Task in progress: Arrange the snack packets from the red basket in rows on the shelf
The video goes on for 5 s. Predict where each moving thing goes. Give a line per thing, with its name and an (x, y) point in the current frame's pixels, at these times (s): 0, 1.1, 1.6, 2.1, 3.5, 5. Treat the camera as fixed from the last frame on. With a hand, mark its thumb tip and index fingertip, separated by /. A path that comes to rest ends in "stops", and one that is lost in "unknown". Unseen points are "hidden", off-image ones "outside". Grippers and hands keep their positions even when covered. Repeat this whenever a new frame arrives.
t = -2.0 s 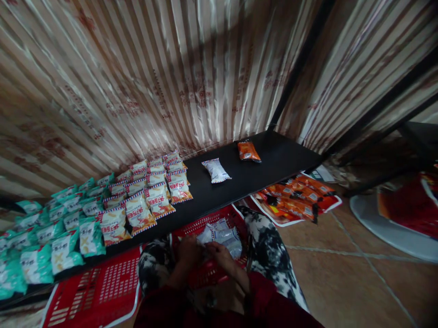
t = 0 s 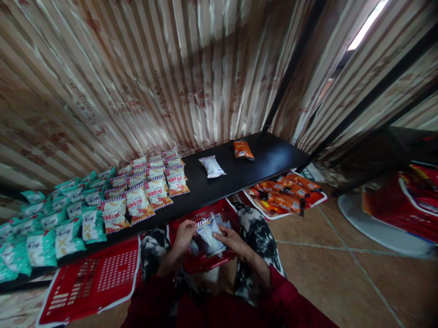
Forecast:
cream and red snack packet with striped edges: (210, 237) (207, 229) (209, 228) (211, 227) (212, 234) (207, 246)
left hand: (200, 225)/(196, 226) (191, 224)/(189, 225) (190, 224)/(189, 227) (191, 226)/(190, 229) (205, 243)/(203, 229) (203, 249)/(211, 243)
right hand: (215, 235)/(209, 231) (217, 238)/(216, 233) (220, 232)/(216, 235) (224, 226)/(220, 225) (221, 232)/(220, 238) (209, 244)/(204, 238)

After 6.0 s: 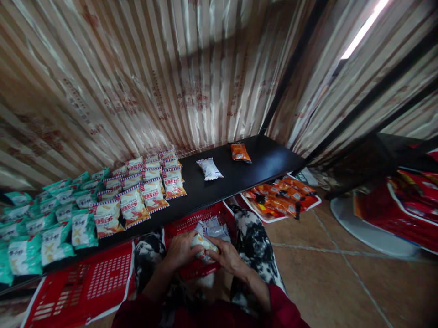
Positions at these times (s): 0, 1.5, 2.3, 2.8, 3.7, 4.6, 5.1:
cream and red snack packet with striped edges: (205, 246) (204, 229) (195, 225) (190, 214) (177, 192) stops
left hand: (201, 246)/(199, 238) (202, 248)/(200, 236) (192, 239)/(192, 231) (185, 230)/(185, 221) (173, 215)/(175, 205) stops
right hand: (207, 251)/(203, 238) (210, 229)/(205, 228) (197, 232)/(195, 225) (189, 223)/(191, 214) (179, 198)/(180, 192) stops

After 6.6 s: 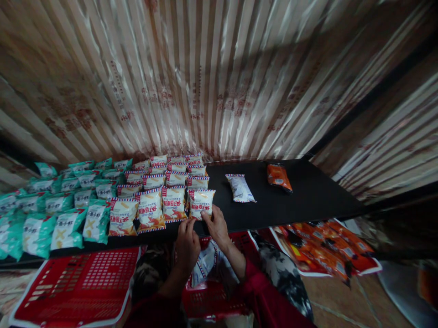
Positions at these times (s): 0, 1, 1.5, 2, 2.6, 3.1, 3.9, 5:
left hand: (192, 232)/(195, 219) (195, 231)/(196, 216) (195, 227)/(201, 212) (204, 223)/(204, 208) (206, 216)/(207, 204) stops
right hand: (204, 212)/(205, 206) (205, 210)/(206, 203) (208, 208)/(208, 201) (210, 208)/(205, 202) (215, 198)/(211, 195) (207, 170)/(206, 173) (205, 167)/(207, 169) (206, 161)/(207, 164)

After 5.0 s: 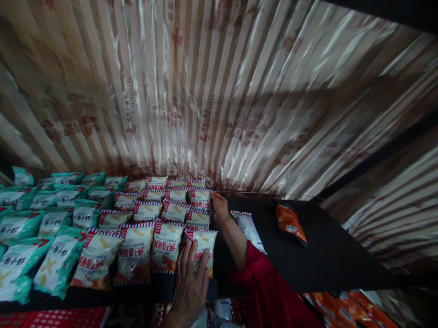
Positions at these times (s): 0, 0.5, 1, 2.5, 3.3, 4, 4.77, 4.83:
right hand: (210, 192)/(210, 195) (208, 192)/(207, 196) (211, 200)/(209, 203) (214, 208)/(215, 211) (212, 208)/(212, 209) (219, 247)/(217, 241) (205, 268)/(206, 253) (205, 268)/(205, 253)

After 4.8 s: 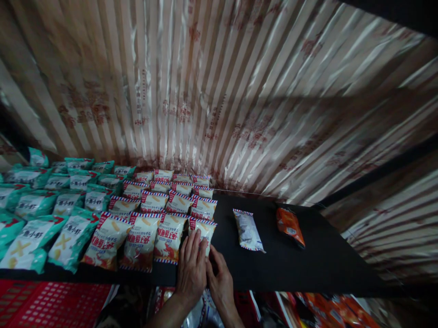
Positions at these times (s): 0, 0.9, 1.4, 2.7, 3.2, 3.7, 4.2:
left hand: (202, 255)/(207, 239) (154, 288)/(166, 266) (165, 289)/(176, 265) (176, 279)/(185, 257) (175, 297)/(182, 269) outside unknown

